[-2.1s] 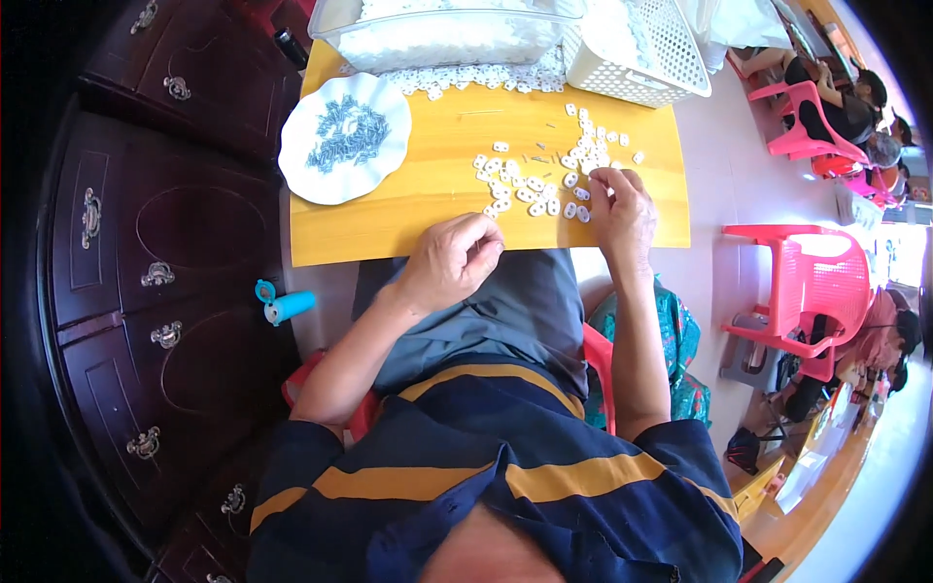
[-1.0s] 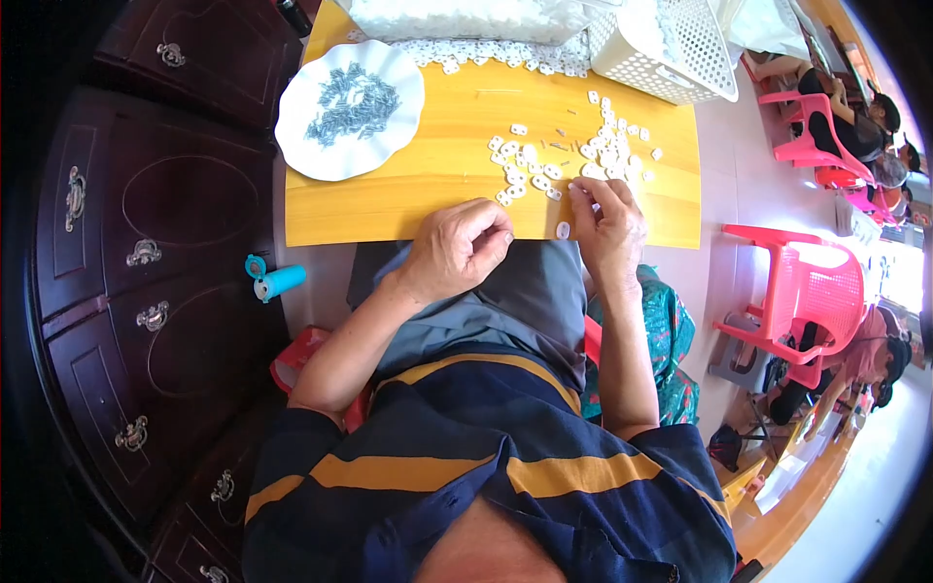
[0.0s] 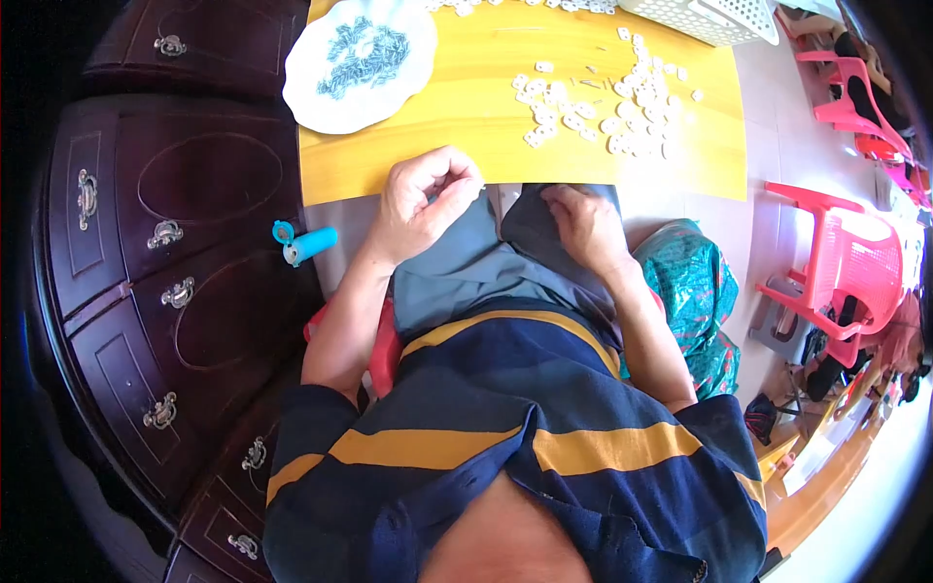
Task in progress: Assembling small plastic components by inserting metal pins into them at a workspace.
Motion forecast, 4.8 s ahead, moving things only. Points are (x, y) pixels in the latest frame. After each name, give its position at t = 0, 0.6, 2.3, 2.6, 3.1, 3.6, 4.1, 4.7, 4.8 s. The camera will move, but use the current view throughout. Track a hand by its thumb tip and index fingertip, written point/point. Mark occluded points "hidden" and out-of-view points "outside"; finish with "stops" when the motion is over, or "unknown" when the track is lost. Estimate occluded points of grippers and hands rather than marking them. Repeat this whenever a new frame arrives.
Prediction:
small metal spring pin: (481, 187) hidden (479, 195) (476, 197) (476, 193) (471, 196) (463, 202) (452, 203) (453, 203)
left hand: (473, 185)/(471, 189) (473, 179)/(472, 186) (469, 195)/(469, 191) (467, 198)/(467, 194) (466, 193)/(467, 191) (461, 194)/(463, 191) (451, 201)/(454, 196) stops
right hand: (557, 206)/(551, 198) (615, 189)/(609, 179) (481, 113)/(474, 104) (492, 122)/(486, 114) (525, 129)/(522, 120) (563, 144)/(561, 136) (598, 176)/(599, 169) (620, 205)/(623, 199) (620, 206)/(623, 200)

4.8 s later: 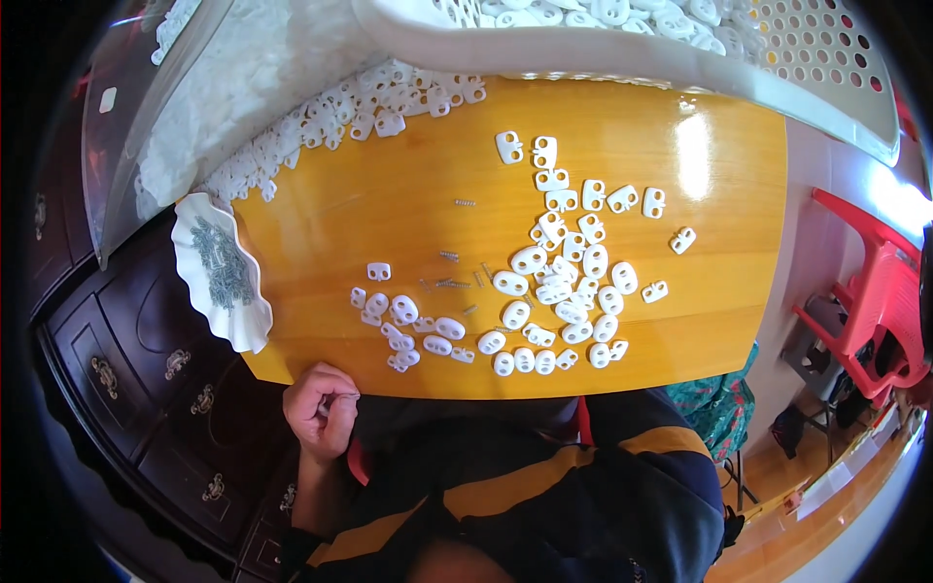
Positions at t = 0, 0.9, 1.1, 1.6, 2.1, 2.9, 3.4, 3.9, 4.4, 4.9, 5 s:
white oval plastic shell: hidden hidden hidden hidden (674, 272) (657, 322) stops
small metal spring pin: (356, 395) hidden hidden hidden hidden hidden (431, 405) (422, 408) (436, 407) (442, 411) (444, 411)
small white plastic insert: (462, 354) (462, 354) (462, 354) (462, 354) (462, 354) (460, 345) (461, 408) (437, 416) (440, 419) stops
left hand: (348, 391)/(348, 392) (359, 378)/(358, 382) (386, 401)/(384, 404) (431, 408)/(425, 409) (430, 413)/(424, 414) (426, 407)/(420, 407) (425, 404)/(421, 403) (408, 410)/(412, 406) (422, 404)/(424, 401) (431, 408)/(433, 407) (433, 408)/(435, 408)
right hand: (629, 239)/(633, 231) (680, 242)/(686, 236) (706, 245)/(713, 239) (775, 322)/(789, 306) (674, 298)/(686, 281) (481, 338)/(483, 326) (478, 393)/(483, 394) (448, 407)/(440, 392) (449, 409)/(453, 401) (455, 409)/(461, 407) (455, 409)/(463, 408)

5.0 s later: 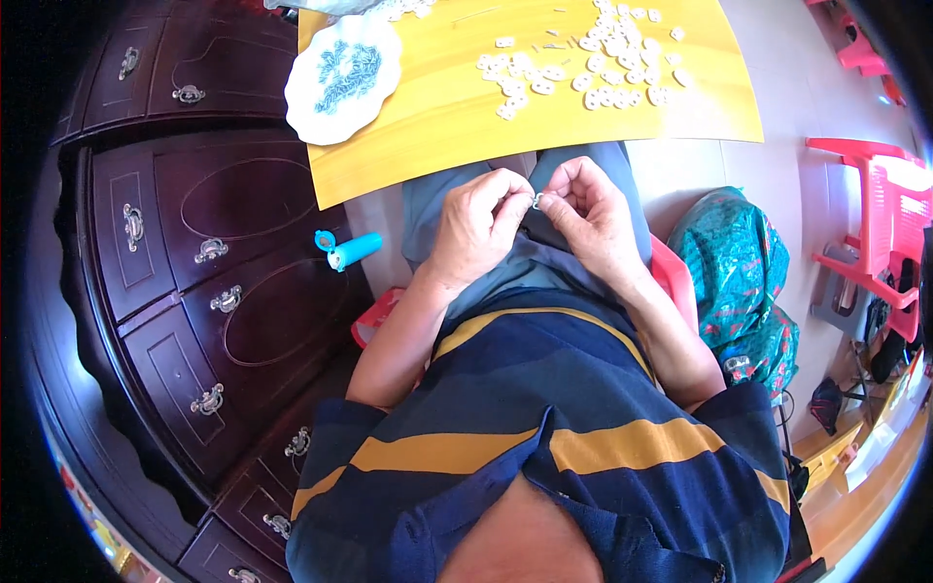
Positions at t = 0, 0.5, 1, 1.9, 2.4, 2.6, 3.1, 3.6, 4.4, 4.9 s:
small metal spring pin: (534, 198) (537, 197) (551, 178) (570, 154) (568, 155) (568, 154) (562, 160) (555, 165) hidden hidden
small white plastic insert: (538, 201) (541, 199) (557, 179) (577, 164) (576, 164) (576, 164) (569, 168) (564, 172) (561, 179) (557, 176)
white oval plastic shell: (515, 103) (515, 103) (515, 103) (513, 89) (535, 108) (544, 124) (542, 149) (546, 156) (554, 171) (553, 169)
left hand: (523, 194)/(525, 195) (527, 192)/(530, 193) (532, 174)/(533, 171) (535, 126)/(533, 116) (540, 118)/(540, 104) (542, 136)/(544, 120) (543, 159)/(547, 141) (547, 166)/(550, 144) (545, 178)/(553, 161) (544, 180)/(555, 162)
right hand: (543, 200)/(552, 194) (547, 199)/(560, 194) (561, 181)/(574, 175) (582, 163)/(589, 155) (581, 165)/(588, 157) (581, 165)/(588, 157) (575, 168)/(582, 158) (567, 172)/(575, 164) (564, 178)/(572, 168) (561, 176)/(559, 166)

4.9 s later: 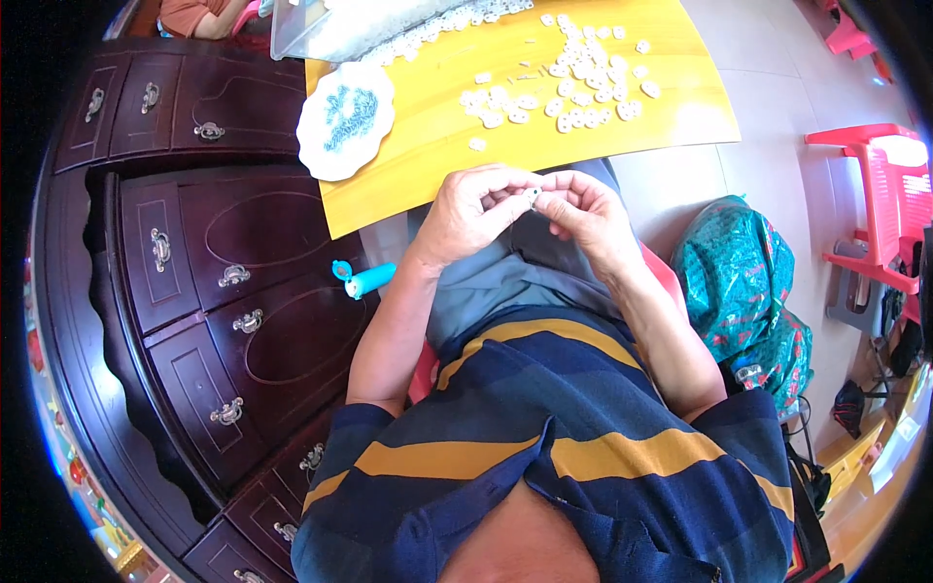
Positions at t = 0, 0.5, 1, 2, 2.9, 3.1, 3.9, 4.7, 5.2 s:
left hand: (526, 203)/(536, 186) (545, 211)/(544, 179) (539, 205)/(542, 179) (548, 192)/(548, 179) outside (497, 77)/(499, 66) (532, 86)/(526, 90) (461, 147)/(469, 142) (481, 155)/(477, 149)

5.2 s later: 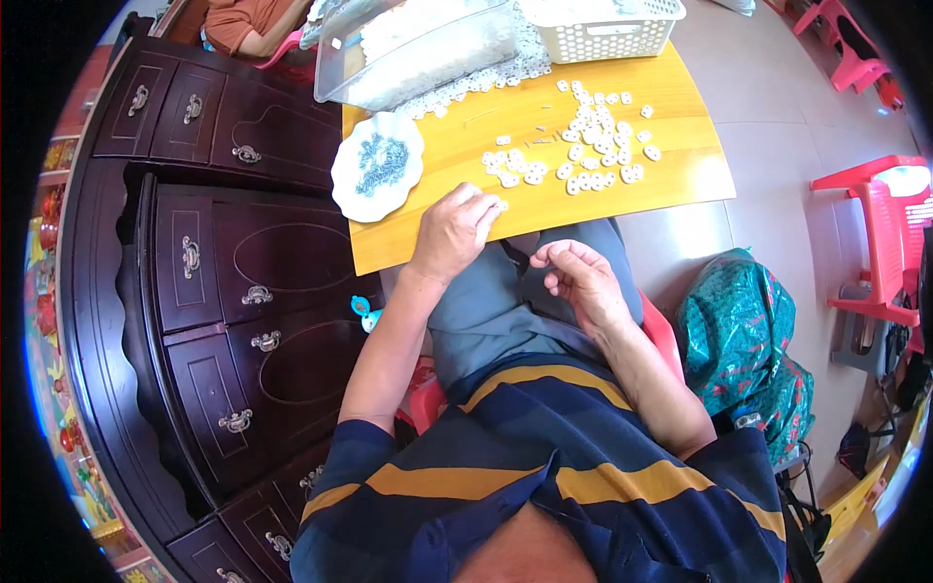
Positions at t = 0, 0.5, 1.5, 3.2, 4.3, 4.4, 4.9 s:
small white plastic insert: (501, 204) (508, 201) (552, 246) stops
left hand: (499, 211)/(496, 205) (499, 204)/(496, 206) (525, 232)/(526, 221) (534, 240)/(537, 222) (507, 186)/(506, 175) (505, 183)/(505, 174) (492, 162)/(492, 159)
right hand: (555, 248)/(543, 256) (556, 249)/(544, 255) (556, 247)/(551, 241) (556, 247)/(557, 240) stops

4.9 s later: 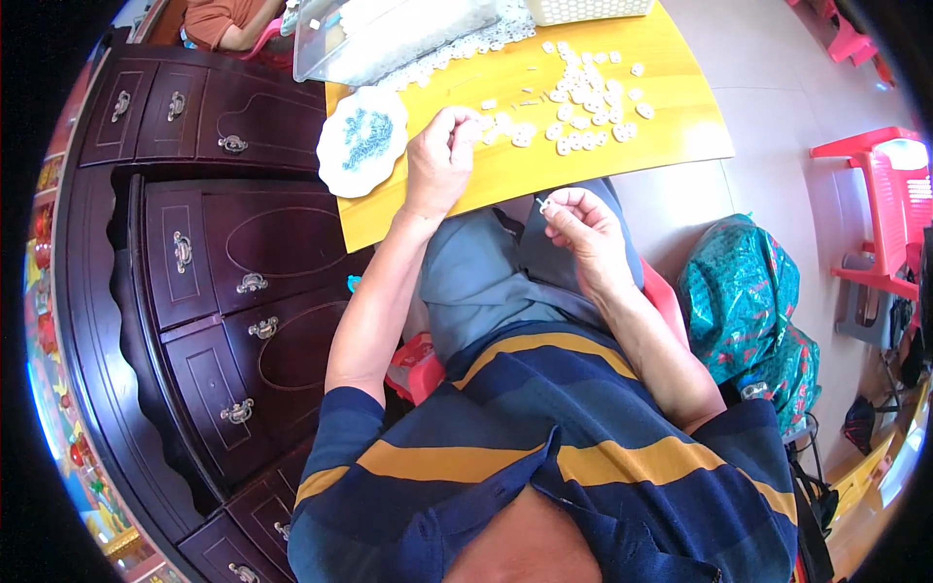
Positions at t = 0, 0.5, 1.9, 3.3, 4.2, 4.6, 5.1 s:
white oval plastic shell: (474, 128) (521, 181) (532, 197) (543, 203) (554, 195) hidden hidden
left hand: (476, 127)/(476, 124) (518, 178)/(524, 174) (525, 193)/(533, 186) (550, 214)/(551, 190) (554, 202)/(556, 190) (549, 168)/(548, 167) (512, 108)/(512, 104)

